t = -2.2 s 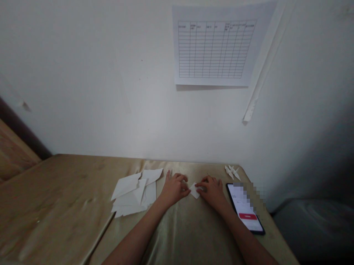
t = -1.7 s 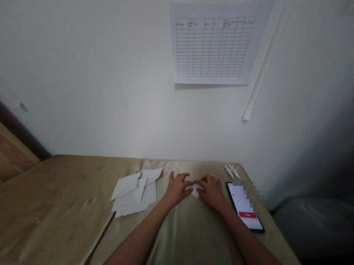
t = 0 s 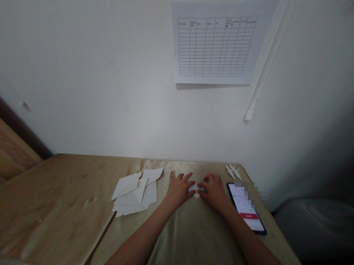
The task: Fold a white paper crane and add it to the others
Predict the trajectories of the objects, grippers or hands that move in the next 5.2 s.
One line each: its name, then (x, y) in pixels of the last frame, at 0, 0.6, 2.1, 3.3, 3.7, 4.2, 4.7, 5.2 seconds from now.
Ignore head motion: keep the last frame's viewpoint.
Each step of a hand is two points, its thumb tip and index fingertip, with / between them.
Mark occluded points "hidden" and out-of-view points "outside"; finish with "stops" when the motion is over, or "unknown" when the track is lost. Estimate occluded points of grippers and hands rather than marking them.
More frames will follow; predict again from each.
right hand: (199, 191)/(198, 185) (201, 192)/(204, 191) (203, 186)/(200, 185) (200, 184)/(198, 184) stops

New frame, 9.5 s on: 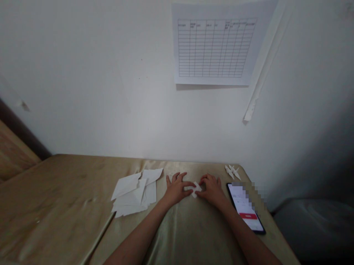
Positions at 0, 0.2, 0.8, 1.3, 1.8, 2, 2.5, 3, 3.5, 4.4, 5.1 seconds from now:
right hand: (197, 191)/(200, 186) (196, 194)/(200, 186) (198, 191)/(199, 186) (197, 192)/(199, 186) (201, 185)/(199, 185) (201, 184)/(199, 185) (201, 184)/(200, 185) (199, 189)/(199, 185) (196, 196)/(199, 186) (201, 185)/(200, 185) (200, 188)/(197, 186)

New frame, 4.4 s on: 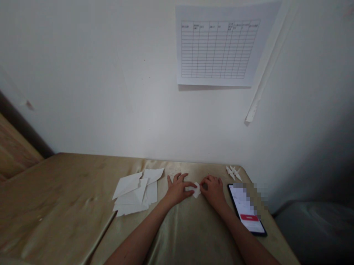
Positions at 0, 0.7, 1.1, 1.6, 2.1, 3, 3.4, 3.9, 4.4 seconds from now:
right hand: (202, 185)/(201, 186) (201, 189)/(198, 186) (198, 191)/(198, 186) stops

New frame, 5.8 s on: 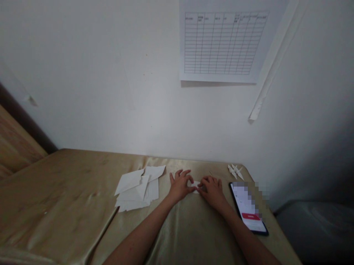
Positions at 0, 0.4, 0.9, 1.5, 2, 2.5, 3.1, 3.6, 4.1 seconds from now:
right hand: (198, 189)/(199, 187) (201, 190)/(199, 187) (205, 193)/(199, 187) (201, 190)/(199, 186) (202, 190)/(200, 187) (201, 191)/(197, 181) (206, 195)/(198, 182) (200, 193)/(199, 182) (202, 191)/(199, 184)

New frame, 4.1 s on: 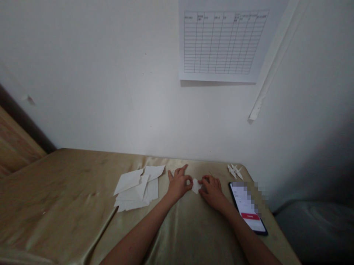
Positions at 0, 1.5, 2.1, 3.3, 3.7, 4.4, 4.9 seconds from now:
left hand: (192, 186)/(192, 184) (194, 193)/(192, 183) (191, 182)/(191, 183) (193, 189)/(192, 182) (194, 185)/(193, 182) (192, 181)/(192, 176) (190, 185)/(190, 183)
right hand: (201, 191)/(199, 183) (202, 190)/(199, 183) (202, 190)/(199, 183) (200, 187)/(198, 181) (199, 188)/(200, 188) (204, 182)/(204, 183) (199, 188)/(197, 189)

